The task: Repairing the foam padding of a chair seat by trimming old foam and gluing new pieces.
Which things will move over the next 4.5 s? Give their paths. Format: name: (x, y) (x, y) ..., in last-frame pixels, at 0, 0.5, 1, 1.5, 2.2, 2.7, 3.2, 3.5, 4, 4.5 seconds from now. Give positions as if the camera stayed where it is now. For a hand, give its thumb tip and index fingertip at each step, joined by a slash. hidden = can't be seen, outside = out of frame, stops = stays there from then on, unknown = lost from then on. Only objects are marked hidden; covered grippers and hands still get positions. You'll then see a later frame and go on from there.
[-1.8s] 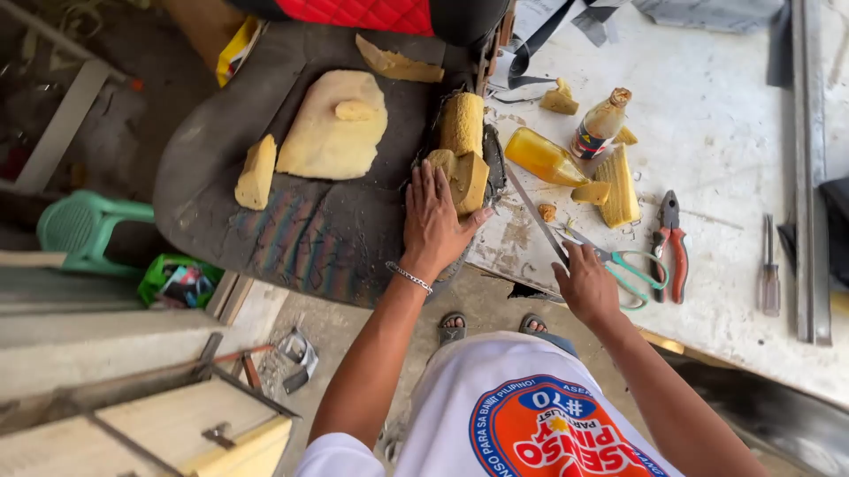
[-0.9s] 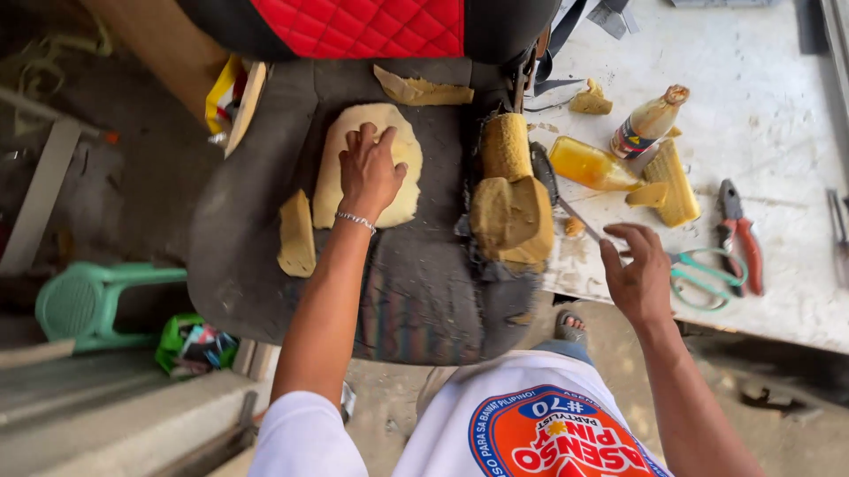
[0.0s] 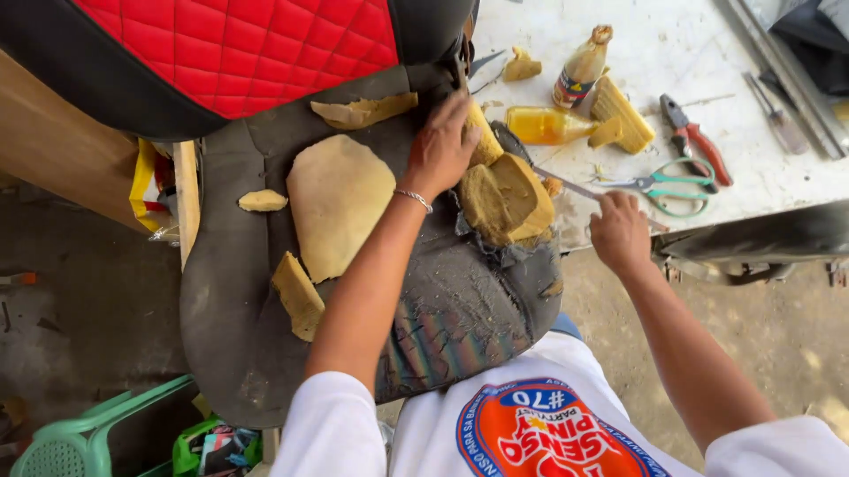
hacksaw blade: (597, 197) (580, 193) (612, 189) (631, 176) (563, 144) (564, 109) (559, 112) (570, 112) (542, 106) (537, 110)
left hand: (477, 127)/(471, 99) (471, 157)/(439, 138) (581, 242)/(503, 215) (526, 256)/(499, 230) (444, 142)/(437, 126) (488, 116)/(444, 119) (472, 107)/(449, 117) (437, 118)/(434, 116) (437, 108)/(437, 114) (451, 112)/(445, 107)
right hand: (592, 216)/(596, 198) (593, 202)/(600, 198) (632, 198)/(623, 190) (661, 197)/(643, 193) (593, 165)/(584, 156) (581, 113)/(568, 111) (577, 114)/(545, 106) (590, 115)/(559, 102) (558, 116)/(546, 107) (568, 123)/(538, 102)

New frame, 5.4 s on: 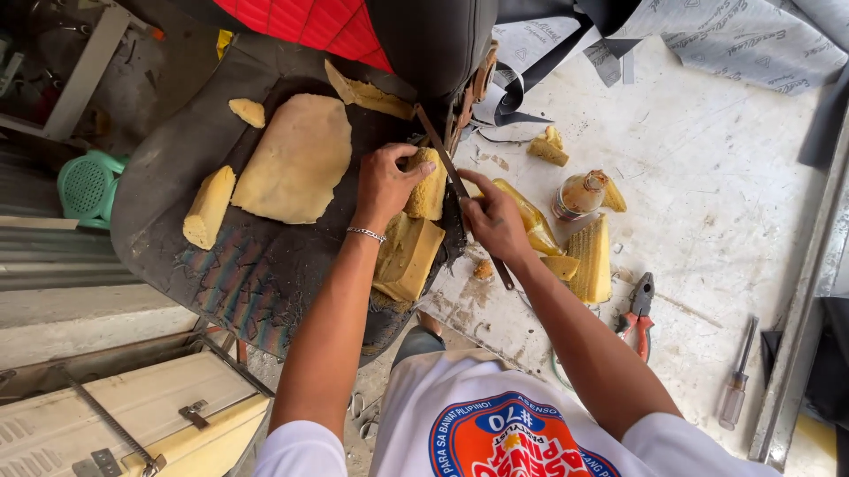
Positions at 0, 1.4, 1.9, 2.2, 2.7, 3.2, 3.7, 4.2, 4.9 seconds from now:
hacksaw blade: (463, 195) (475, 209) (461, 194) (456, 187) (482, 215) (496, 195) (476, 174) (486, 169) (476, 162)
left hand: (432, 161)/(417, 149) (431, 164)/(420, 156) (423, 164)/(417, 152) (428, 165)/(420, 160) (429, 157)/(422, 157) (431, 159)/(439, 156) (437, 157)/(438, 159) (428, 158)/(434, 153) (422, 152)/(433, 148)
right hand: (467, 202)/(457, 172) (480, 218)/(469, 198) (463, 199)/(453, 182) (458, 191)/(446, 175) (490, 223)/(473, 203) (509, 207)/(497, 189) (469, 175)/(458, 166) (490, 178)/(477, 163) (484, 171)/(474, 161)

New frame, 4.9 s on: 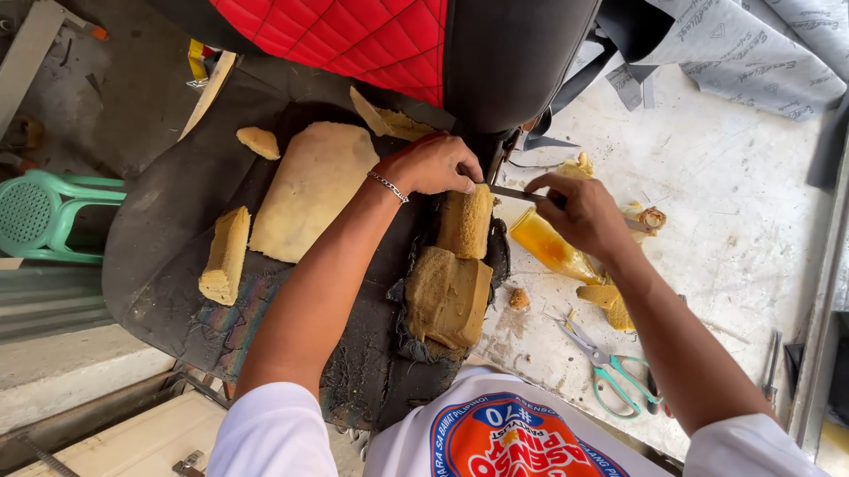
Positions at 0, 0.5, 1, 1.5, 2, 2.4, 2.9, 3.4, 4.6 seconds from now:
hacksaw blade: (531, 197) (522, 203) (517, 230) (495, 213) (476, 215) (507, 242) (517, 269) (529, 238) (554, 240)
left hand: (472, 187)/(481, 182) (471, 191)/(475, 187) (456, 202)/(455, 181) (442, 224)/(451, 191) (454, 221)/(453, 196) (432, 206)/(438, 183) (476, 190)/(480, 189) (468, 189)/(472, 184) (469, 179)/(463, 190)
right hand: (541, 206)/(527, 196) (527, 209)/(513, 192) (521, 261)/(524, 253) (498, 248)/(500, 241) (485, 245)/(488, 236) (510, 278)/(515, 267) (522, 290)/(521, 259) (549, 266)/(534, 234) (579, 258)/(557, 235)

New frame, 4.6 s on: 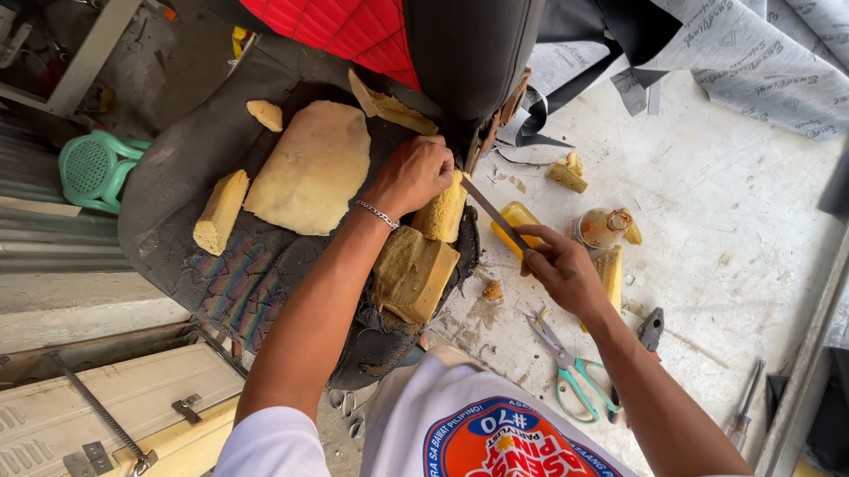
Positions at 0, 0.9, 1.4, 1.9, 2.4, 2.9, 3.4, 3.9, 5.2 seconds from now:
hacksaw blade: (512, 235) (515, 238) (519, 248) (520, 259) (520, 261) (516, 267) (476, 259) (537, 315) (474, 356)
thin yellow foam slice: hidden (462, 191) (463, 191) (462, 195) (463, 193) (464, 195) (466, 188) (524, 194) (535, 203)
left hand: (448, 170)/(440, 180) (452, 167)/(446, 176) (451, 160)/(443, 167) (449, 161)/(440, 165) (443, 160)/(434, 164) (450, 159)/(439, 165) (449, 154)/(445, 161) (476, 190)/(470, 183) (414, 351)/(396, 282)
right hand: (532, 255)/(515, 230) (524, 249)/(505, 231) (525, 256)/(505, 240) (526, 265)/(506, 248) (529, 269)/(508, 252) (525, 274)/(505, 259) (501, 279)/(482, 258) (557, 343)/(548, 333) (473, 359)/(461, 349)

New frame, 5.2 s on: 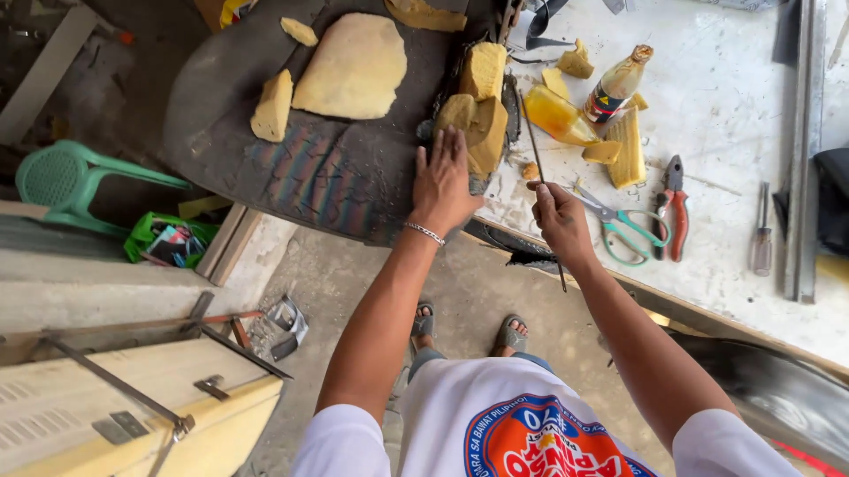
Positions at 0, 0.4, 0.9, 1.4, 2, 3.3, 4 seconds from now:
hacksaw blade: (544, 188) (567, 203) (512, 99) (525, 116) (491, 181) (535, 144) (569, 144)
left hand: (484, 205)/(462, 132) (498, 185)/(458, 135) (507, 155)/(456, 123) (509, 158)/(456, 122) (470, 183)/(454, 149) (480, 120)/(481, 123) (469, 130)/(461, 133)
right hand: (545, 188)/(529, 190) (572, 205)/(559, 207) (522, 105)/(514, 92) (531, 129)/(525, 118) (506, 195)/(505, 184) (544, 148)/(528, 127) (558, 154)/(553, 157)

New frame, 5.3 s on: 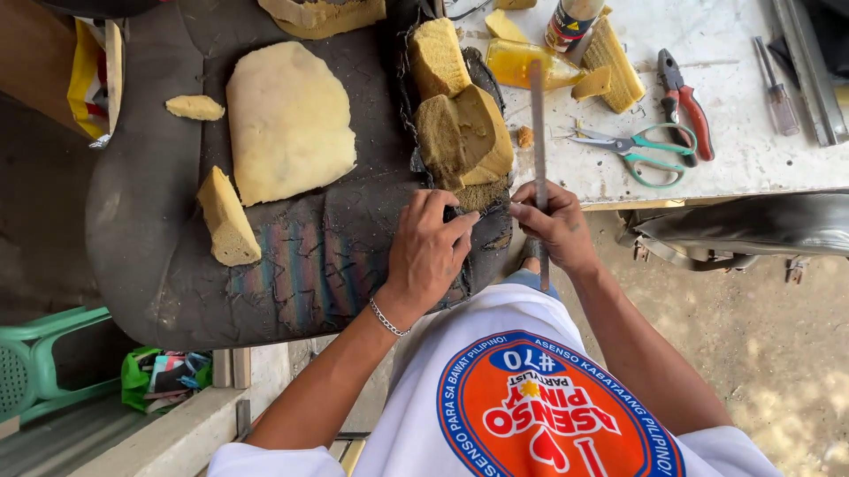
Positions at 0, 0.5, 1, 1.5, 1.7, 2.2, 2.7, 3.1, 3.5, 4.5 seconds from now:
hacksaw blade: (540, 175) (507, 198) (567, 159) (564, 140) (575, 134) (533, 113) (538, 102) (523, 79) (534, 117) (583, 175)
left hand: (463, 230)/(473, 221) (465, 230)/(477, 214) (466, 194)/(471, 182) (461, 196)/(452, 162) (495, 136)/(483, 136) (502, 135)/(495, 138) (495, 116)/(497, 131) (497, 125)/(484, 132) (532, 142)/(486, 143) (464, 137)/(440, 124)
right hand: (511, 210)/(513, 199) (498, 203)/(479, 193) (571, 165)/(551, 167) (576, 143)/(559, 151) (582, 135)/(553, 119) (545, 113)/(511, 104) (559, 102)/(525, 96) (539, 76)/(509, 71) (566, 118)/(545, 109) (596, 192)/(583, 175)

